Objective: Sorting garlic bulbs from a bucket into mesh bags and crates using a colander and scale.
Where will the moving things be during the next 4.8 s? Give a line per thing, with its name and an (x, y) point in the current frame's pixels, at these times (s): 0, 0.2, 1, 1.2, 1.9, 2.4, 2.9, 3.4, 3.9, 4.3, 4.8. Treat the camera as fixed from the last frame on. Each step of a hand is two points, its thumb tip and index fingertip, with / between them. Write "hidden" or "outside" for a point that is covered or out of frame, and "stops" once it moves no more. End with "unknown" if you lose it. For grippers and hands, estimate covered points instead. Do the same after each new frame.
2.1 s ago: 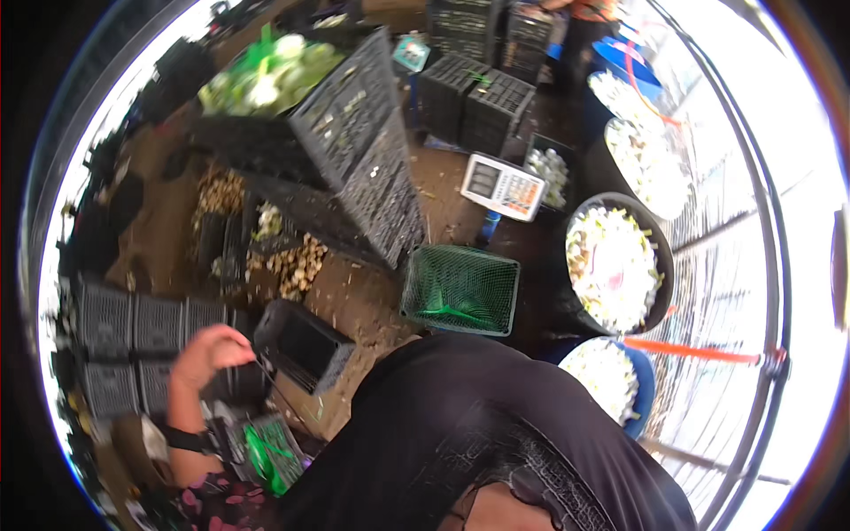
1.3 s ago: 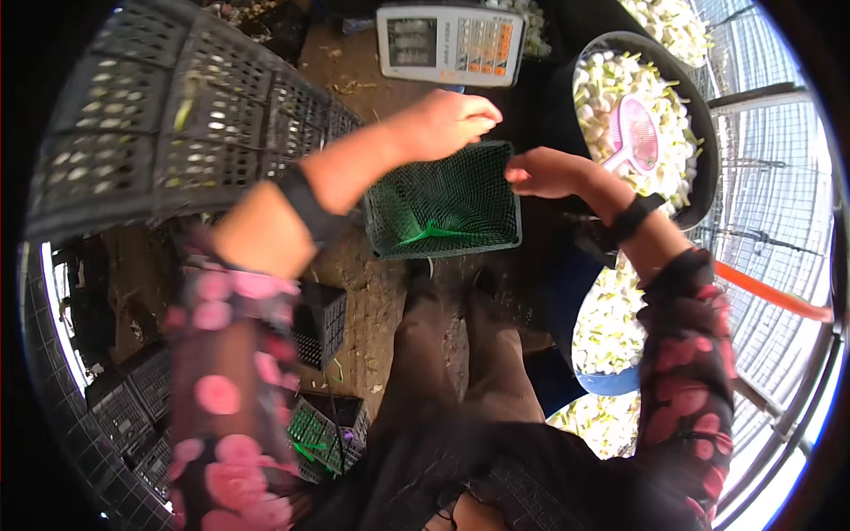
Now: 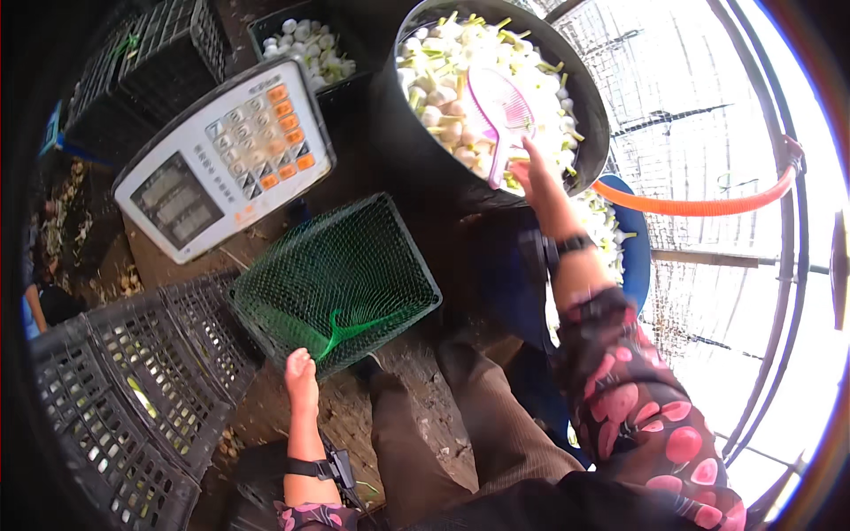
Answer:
pink plastic colander: (501, 105) (502, 107) (601, 312) (583, 297) (571, 280) (575, 271) (596, 273) (519, 285) (365, 263) (479, 249) (595, 312)
left hand: (310, 361)/(303, 348) (334, 348)/(331, 339) (543, 240)/(531, 219) (540, 242)/(529, 219) (539, 240)/(530, 217) (444, 287)/(433, 271) (362, 330)/(351, 311) (363, 353)/(352, 328) (352, 365)/(340, 345) (344, 368)/(340, 360) (535, 277)/(513, 256)
right hand: (522, 141)/(517, 153) (505, 123)/(482, 133) (603, 330)/(604, 327) (568, 313)/(565, 316) (556, 295)/(550, 298) (564, 302)/(560, 304) (585, 306)/(581, 308) (545, 331)/(531, 326) (411, 285)/(411, 248) (497, 290)/(503, 281) (595, 331)/(594, 336)

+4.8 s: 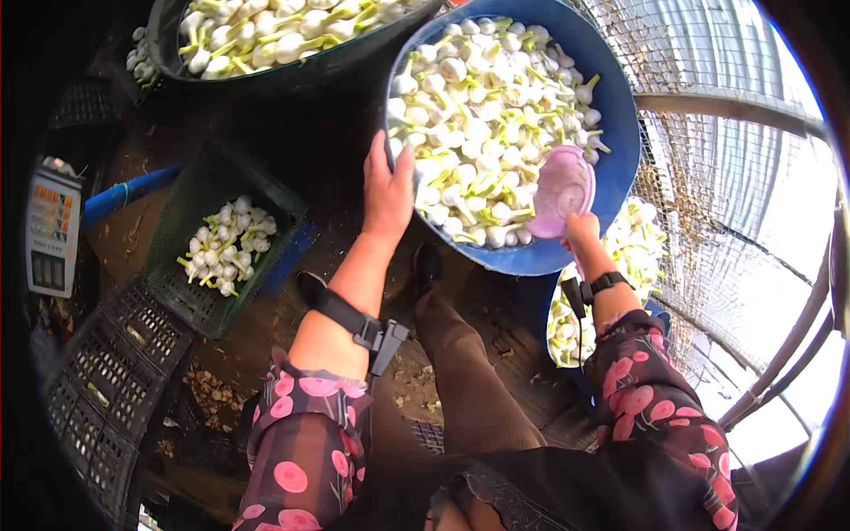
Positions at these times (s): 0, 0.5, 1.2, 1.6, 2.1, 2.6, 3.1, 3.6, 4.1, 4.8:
pink plastic colander: (563, 191) (518, 177) (531, 141) (516, 159) (223, 206) (265, 87) outside outside (361, 2) outside
left hand: (401, 159)/(370, 139) (398, 153)/(364, 130) (407, 154)/(370, 128) (341, 284)/(333, 268) (282, 323)/(283, 308) (252, 312)/(254, 296) (174, 76)/(172, 92) (187, 67)/(166, 91) (187, 67)/(167, 91) (191, 52)/(174, 74)
right hand: (571, 217)/(573, 224) (502, 181)/(497, 187) (541, 181)/(535, 186) (542, 226)/(527, 221) (268, 238)/(262, 193) (308, 146)/(321, 107) outside (361, 22)/(363, 31) (354, 22)/(351, 31) outside/(341, 6)

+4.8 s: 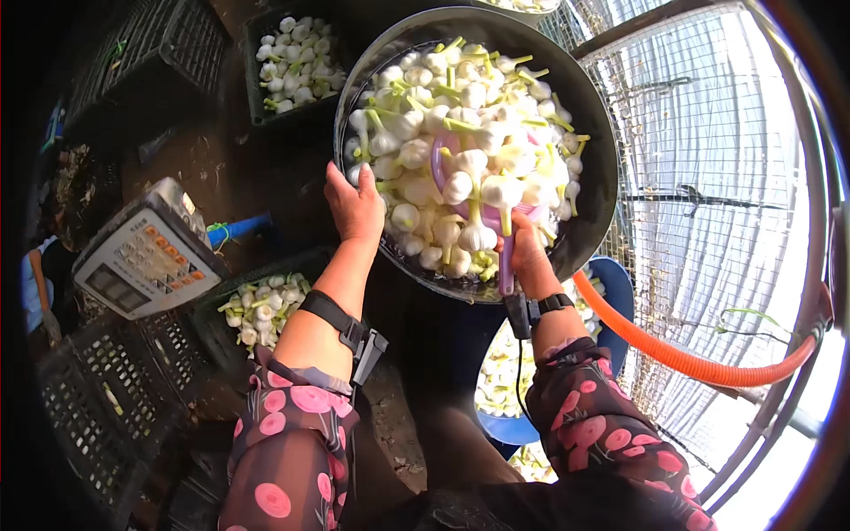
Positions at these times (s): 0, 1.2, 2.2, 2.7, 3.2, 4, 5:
pink plastic colander: (491, 175) (326, 302) (500, 185) (477, 193) (465, 165) (499, 180) (313, 291)
left hand: (366, 167)/(331, 161) (283, 366)/(280, 359) (362, 184)/(329, 172) (355, 187)/(323, 180) (355, 179)/(323, 173) (364, 246)/(331, 207) (261, 348)/(266, 342)
right hand: (507, 210)/(493, 212) (363, 336)/(364, 302) (498, 211)/(496, 218) (462, 202)/(459, 206) (469, 195)/(458, 203) (521, 222)/(502, 219) (352, 322)/(354, 283)

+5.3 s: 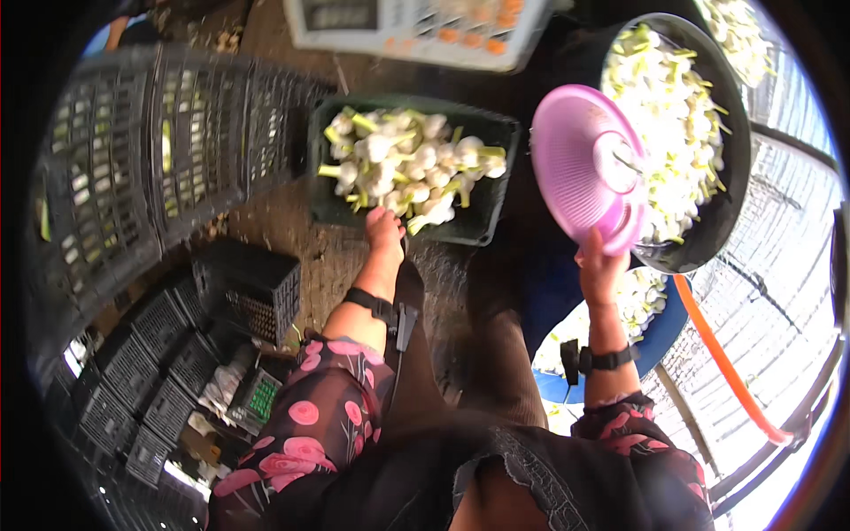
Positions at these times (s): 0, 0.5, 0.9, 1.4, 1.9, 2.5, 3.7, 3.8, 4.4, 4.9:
pink plastic colander: (590, 167) (659, 183) (641, 166) (641, 148) (683, 162) (518, 199) (585, 178) (641, 184) (634, 169) (630, 167)
white garlic bulb: hidden hidden hidden hidden hidden hidden (377, 141) (387, 134) (420, 153) (439, 202)
left hand: (390, 208)/(385, 207) (601, 103)/(567, 77) (593, 105)/(561, 74) (593, 100)/(558, 69) (601, 102)/(569, 79) (506, 211)/(512, 198) (379, 174)/(374, 162) (403, 134)/(388, 111) (399, 133)/(411, 140) (420, 180)/(424, 176)
right hand: (589, 229)/(608, 212) (658, 208)/(664, 214) (628, 167)/(623, 170) (643, 170)/(638, 171) (681, 211)/(672, 206) (522, 264)/(520, 240) (562, 241)/(580, 229) (606, 241)/(603, 230) (627, 217)/(615, 211) (449, 217)/(449, 223)

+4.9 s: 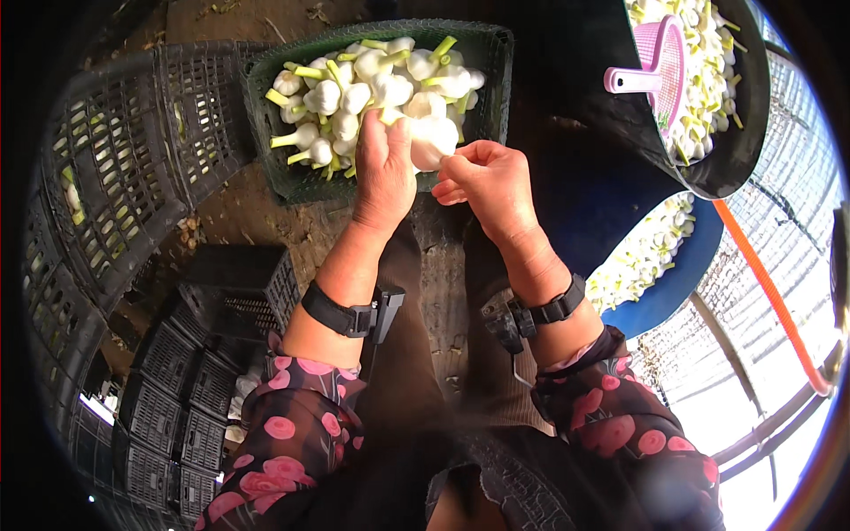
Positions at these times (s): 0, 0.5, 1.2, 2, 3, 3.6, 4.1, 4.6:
pink plastic colander: (663, 72) (663, 72) (678, 83) (670, 76) (676, 56) (722, 98) (474, 58) (413, 68)
white garlic bulb: (430, 141) (347, 136) hidden hidden hidden hidden hidden hidden
left hand: (397, 116)/(403, 111) (321, 136)/(324, 140) (476, 159)/(461, 107) (601, 3)/outside (615, 43)/(576, 8) (387, 213)/(381, 193) (290, 100)/(299, 68) (319, 133)/(306, 121)
right hand: (449, 157)/(450, 165) (560, 181)/(575, 189) (666, 108)/(637, 95) (654, 85)/(654, 86) (697, 99)/(678, 96) (737, 167)/(710, 154) (517, 126)/(516, 103) (465, 139)/(475, 80)

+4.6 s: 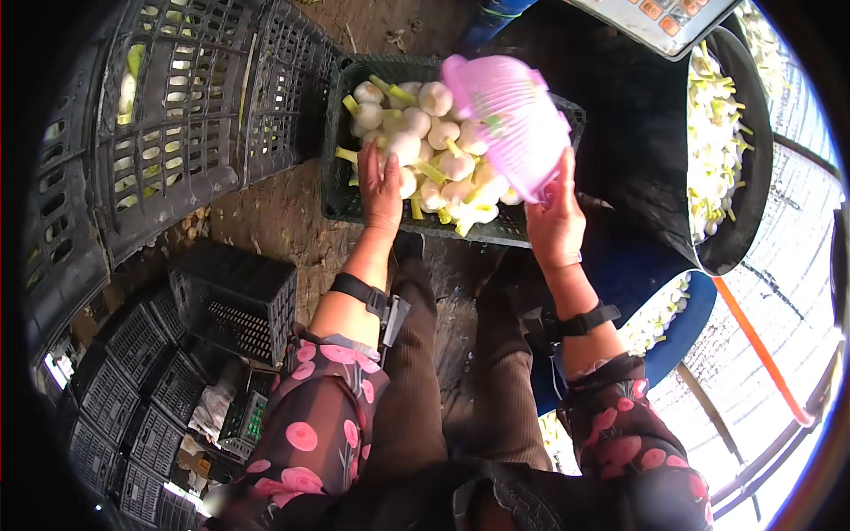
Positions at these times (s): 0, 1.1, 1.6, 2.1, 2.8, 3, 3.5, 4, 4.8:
pink plastic colander: (511, 122) (639, 335) stops
handful of garlic bulbs: hidden hidden hidden hidden hidden hidden (648, 154) (680, 153) (508, 148)
left hand: (394, 155)/(378, 140) (410, 284)/(401, 265) (413, 274)/(404, 251) (406, 280)/(402, 261) (420, 324)/(412, 310) (414, 324)/(406, 311) (417, 321)/(410, 308) (417, 310)/(410, 299) (379, 308)/(373, 293)
right hand: (536, 199)/(565, 150) (629, 364)/(613, 363) (603, 257)/(625, 241) (687, 232)/(702, 222) (636, 196)/(634, 162) (641, 190)/(641, 166) (657, 121)/(629, 132) (692, 137)/(672, 133) (503, 169)/(524, 123)

